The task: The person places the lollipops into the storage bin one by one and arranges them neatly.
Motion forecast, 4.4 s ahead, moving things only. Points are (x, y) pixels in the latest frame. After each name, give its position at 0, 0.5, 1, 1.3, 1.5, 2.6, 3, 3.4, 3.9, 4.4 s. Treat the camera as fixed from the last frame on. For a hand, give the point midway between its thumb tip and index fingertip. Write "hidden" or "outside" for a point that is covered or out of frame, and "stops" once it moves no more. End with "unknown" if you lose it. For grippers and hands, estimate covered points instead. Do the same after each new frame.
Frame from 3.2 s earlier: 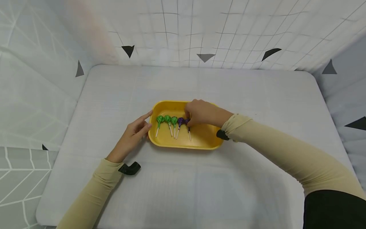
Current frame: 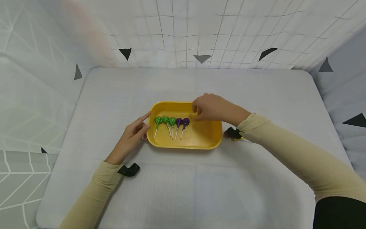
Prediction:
purple lollipop: (226, 134) (226, 134) (226, 134) (226, 134) (226, 134) (229, 134) (228, 131) (228, 124) stops
right hand: (198, 117) (208, 116) (219, 119) (226, 124) (229, 127) (231, 138) (229, 136) (227, 129) (229, 128) (230, 125)

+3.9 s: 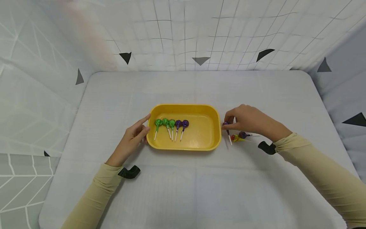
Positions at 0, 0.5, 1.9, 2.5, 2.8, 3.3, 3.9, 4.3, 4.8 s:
purple lollipop: (227, 128) (226, 126) (216, 121) (204, 122) (200, 124) (196, 126) (192, 127) stops
right hand: (228, 129) (228, 125) (219, 119) (207, 121) (203, 123) (199, 124) (195, 126) stops

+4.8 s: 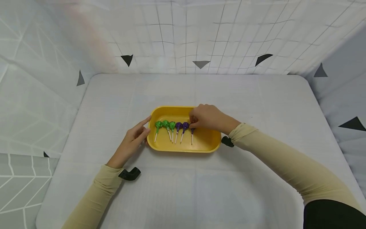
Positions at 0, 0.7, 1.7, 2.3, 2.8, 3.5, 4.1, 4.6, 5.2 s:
purple lollipop: (243, 137) (243, 137) (243, 137) (243, 137) (245, 131) (247, 128) (247, 123) (238, 122) (226, 120)
right hand: (195, 127) (195, 125) (224, 122) (244, 136) (246, 134) (248, 128) (249, 123) (241, 120) (228, 119)

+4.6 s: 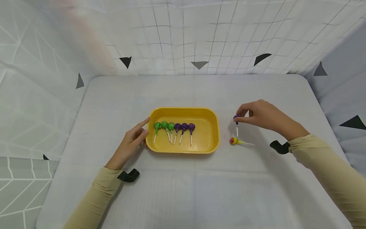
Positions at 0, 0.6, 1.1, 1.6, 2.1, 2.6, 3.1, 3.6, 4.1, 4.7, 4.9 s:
purple lollipop: (237, 122) (224, 120) (211, 122) (203, 125) (199, 130) stops
right hand: (240, 120) (227, 119) (214, 122) (206, 124) (203, 127) (202, 128) (201, 129) (201, 129) (206, 125) (228, 124) (235, 128)

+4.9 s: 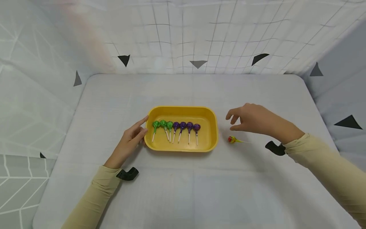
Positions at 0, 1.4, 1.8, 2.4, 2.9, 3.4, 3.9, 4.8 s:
yellow and red lollipop: (234, 139) (231, 138) (228, 133) (221, 127) (211, 125) (206, 127) (204, 128) (203, 133)
right hand: (233, 127) (232, 140) (231, 133) (225, 126) (215, 125) (209, 127) (207, 131) (207, 131)

